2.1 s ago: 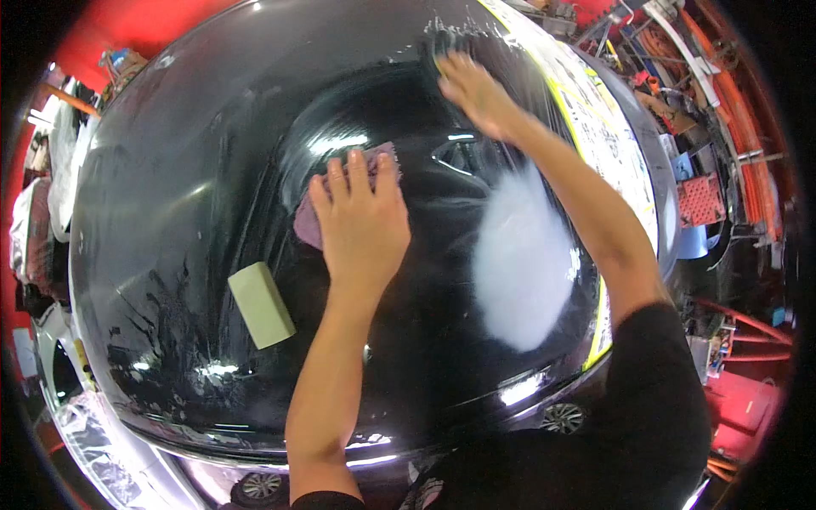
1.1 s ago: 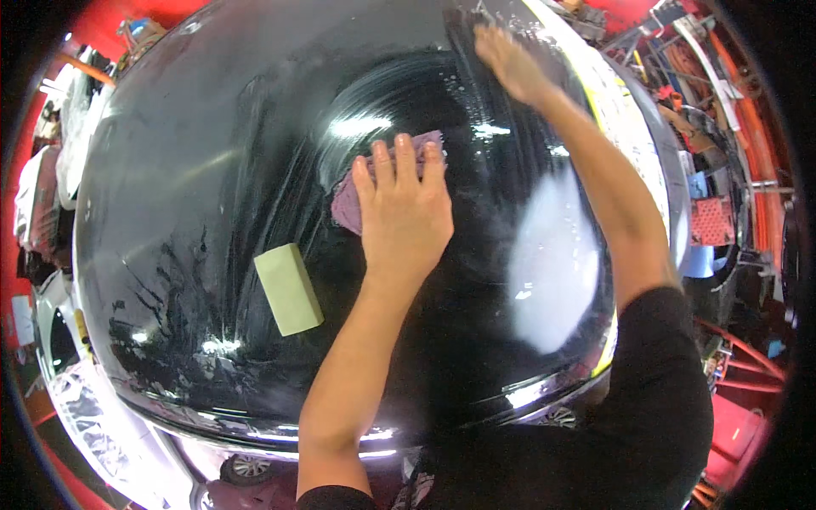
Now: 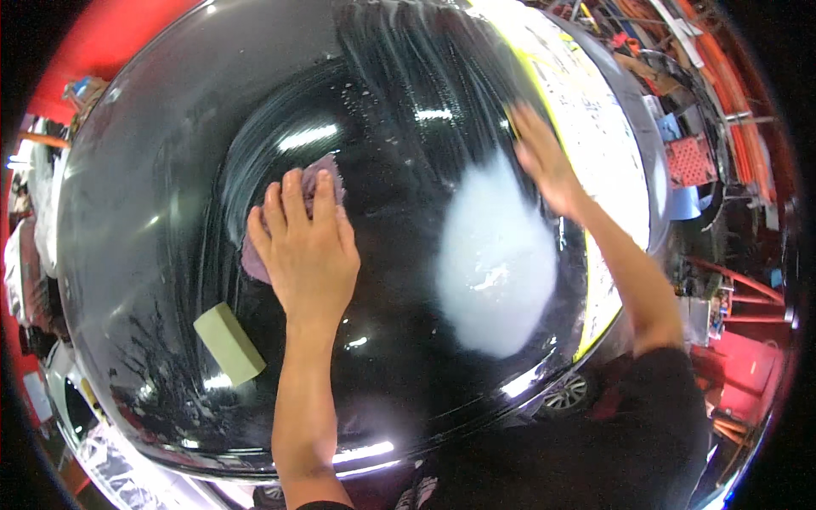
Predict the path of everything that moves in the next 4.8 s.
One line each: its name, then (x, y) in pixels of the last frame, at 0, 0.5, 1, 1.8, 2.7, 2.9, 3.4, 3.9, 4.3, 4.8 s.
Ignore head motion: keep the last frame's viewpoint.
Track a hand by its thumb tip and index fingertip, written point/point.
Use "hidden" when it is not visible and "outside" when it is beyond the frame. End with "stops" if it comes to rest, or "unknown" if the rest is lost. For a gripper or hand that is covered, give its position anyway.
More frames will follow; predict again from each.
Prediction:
purple cloth: (293, 217) (289, 210) (285, 204) (319, 187) (319, 187) (319, 187) (319, 187) (302, 193) (345, 210) (399, 232)
pale green sanding block: (229, 343) (229, 343) (229, 343) (229, 343) (229, 343) (229, 343) (214, 317) (568, 246) stops
gray and yellow sandpaper: (519, 125) (563, 241) (499, 253) (303, 379) (290, 404) (249, 407) (184, 402) (221, 365) (225, 385) (231, 386)
right hand: (515, 148)/(516, 110) (550, 252)/(556, 201) (494, 275)/(494, 232) (356, 401)/(334, 371) (303, 416)/(272, 401) (238, 411)/(240, 385) (234, 334)/(211, 305) (324, 235)/(309, 187) (217, 320)/(208, 309) (375, 256)/(383, 225)

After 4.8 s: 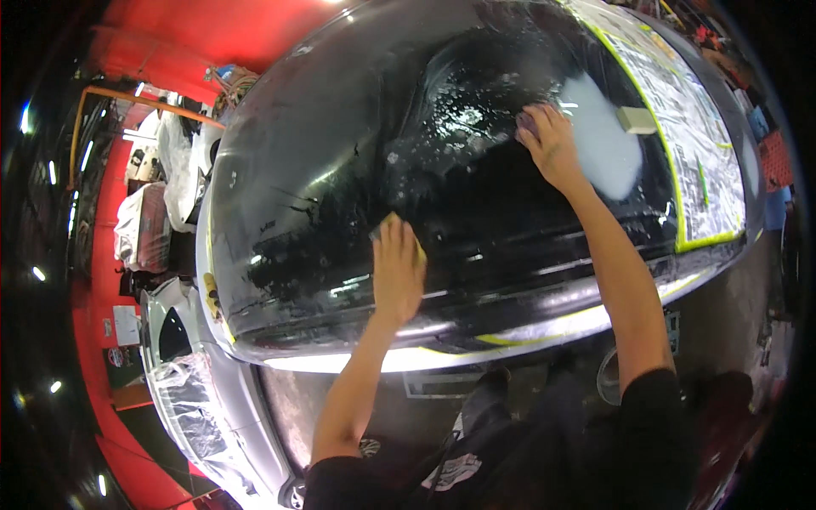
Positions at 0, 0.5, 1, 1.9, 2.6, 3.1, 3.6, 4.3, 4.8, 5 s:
purple cloth: (532, 124) (538, 121) (527, 106) (537, 106) (532, 106) (530, 107) stops
gray and yellow sandpaper: (396, 238) (384, 142) (339, 89) (374, 226) (375, 121) (400, 231) (410, 152) (424, 202) (437, 146) hidden
left hand: (420, 250)/(403, 219) (392, 152)/(382, 130) (354, 96)/(345, 87) (396, 249)/(383, 211) (385, 143)/(379, 116) (419, 248)/(412, 203) (422, 168)/(414, 129) (438, 214)/(441, 165) (447, 160)/(444, 121) (434, 108)/(432, 80)
right hand: (519, 130)/(522, 108) (526, 122)/(531, 99) (518, 109)/(522, 84) (525, 112)/(531, 89) (520, 110)/(526, 86) (521, 111)/(528, 87) (519, 110)/(527, 87) (515, 114)/(524, 91) stops

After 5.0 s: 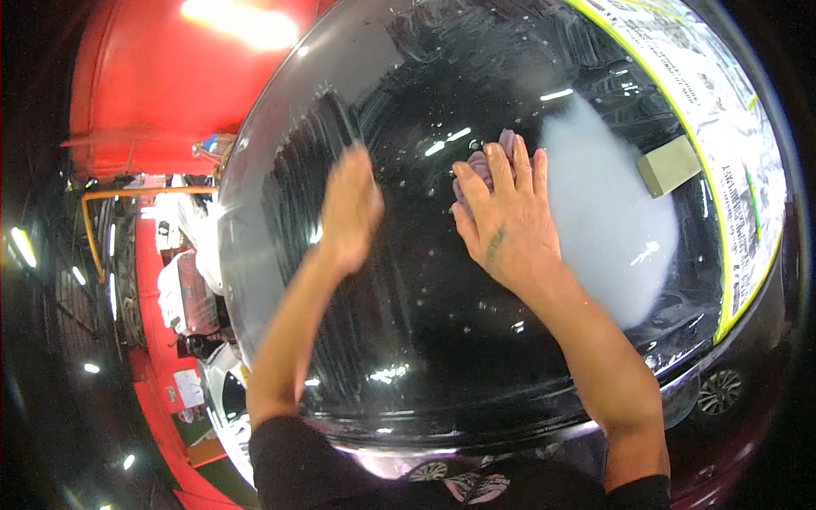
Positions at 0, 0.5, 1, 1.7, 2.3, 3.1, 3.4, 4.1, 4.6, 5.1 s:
purple cloth: (482, 168) (489, 167) (481, 167) (482, 164) (487, 159) (502, 154) (493, 158) (477, 172) (496, 169) (508, 167)
left hand: (372, 202)/(359, 163) (400, 248)/(392, 200) (432, 254)/(426, 204) (401, 88)/(394, 67) (429, 100)/(422, 70) (378, 173)/(359, 139) (340, 218)/(328, 183) (279, 174)/(267, 160) (284, 249)/(271, 229) (324, 320)/(304, 289)
right hand: (458, 207)/(462, 164) (459, 209)/(461, 167) (465, 201)/(463, 161) (461, 200)/(461, 166) (477, 176)/(476, 149) (482, 183)/(483, 153) (475, 182)/(471, 155) (473, 188)/(464, 162) (490, 178)/(482, 150) (505, 175)/(498, 146)

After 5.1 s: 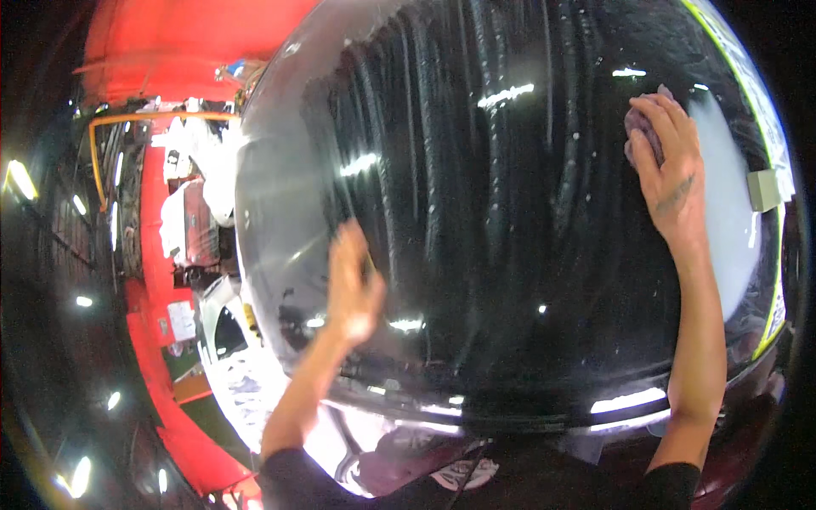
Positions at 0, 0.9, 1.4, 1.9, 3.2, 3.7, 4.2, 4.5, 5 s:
purple cloth: (648, 125) (634, 123) (602, 125) (623, 117) (633, 104) (593, 102) (620, 109) (632, 117) (638, 123)
left hand: (373, 259)/(351, 218) (351, 109)/(331, 88) (336, 110)/(316, 94) (376, 147)/(355, 113) (553, 79)/(540, 51) (487, 16)/outside (531, 22)/(521, 5) (511, 159)/(490, 105) (387, 90)/(373, 73)
right hand: (643, 132)/(642, 102) (630, 128)/(629, 98) (607, 127)/(605, 100) (606, 130)/(609, 104) (625, 96)/(623, 78) (588, 127)/(588, 102) (613, 126)/(613, 102) (630, 117)/(628, 97) (639, 111)/(634, 90)

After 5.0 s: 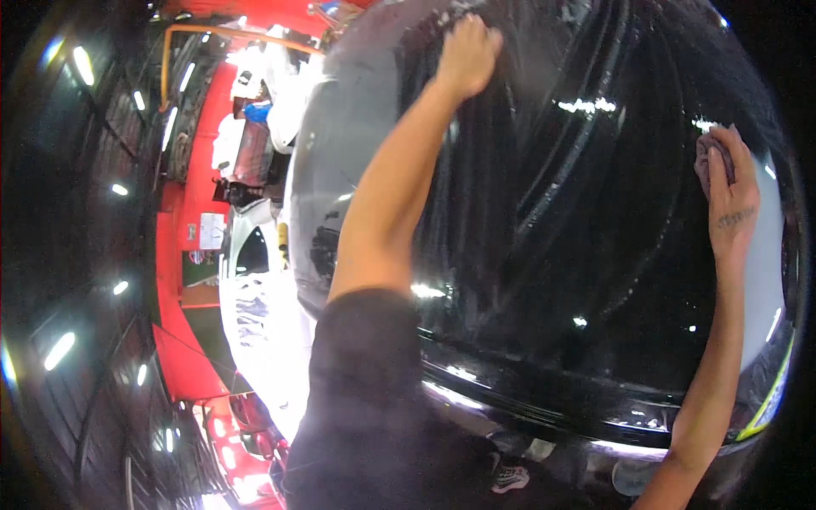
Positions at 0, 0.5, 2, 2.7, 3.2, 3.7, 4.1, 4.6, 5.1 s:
purple cloth: (713, 162) (706, 141) hidden hidden (581, 188) (576, 182) (561, 175) hidden hidden
gray and yellow sandpaper: hidden hidden (420, 210) hidden hidden hidden hidden (415, 278) hidden
left hand: (490, 52)/(479, 33) (403, 104)/(398, 87) (463, 242)/(447, 202) (430, 321)/(422, 277) (401, 258)/(393, 220) (412, 228)/(407, 198) (438, 231)/(428, 192) (432, 314)/(427, 280) (409, 307)/(400, 282)
right hand: (716, 151)/(716, 131) (705, 138)/(707, 113) (668, 131)/(660, 111) (554, 184)/(557, 158) (571, 188)/(575, 160) (573, 182)/(577, 156) (562, 177)/(566, 152) (589, 162)/(594, 137) (597, 158)/(602, 132)

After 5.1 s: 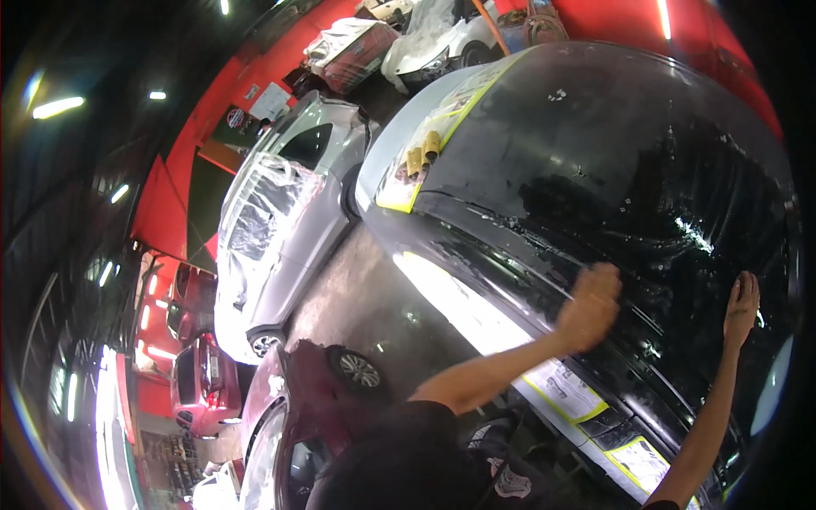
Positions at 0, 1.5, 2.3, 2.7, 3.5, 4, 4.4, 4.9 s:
purple cloth: hidden (741, 283) (728, 249) (727, 246) (729, 247) (727, 247) (730, 247) (726, 239)
left hand: (606, 301)/(607, 274) (620, 236)/(625, 214) (599, 219)/(611, 195) (621, 178)/(625, 155) (620, 186)/(627, 161) (615, 221)/(632, 192) (662, 160)/(665, 141) (679, 128)/(674, 110)
right hand: (742, 282)/(749, 272) (736, 277)/(742, 267) (724, 253)/(734, 241) (722, 252)/(732, 239) (716, 253)/(727, 240) (715, 250)/(728, 238) (715, 248)/(728, 237) (712, 243)/(723, 231)

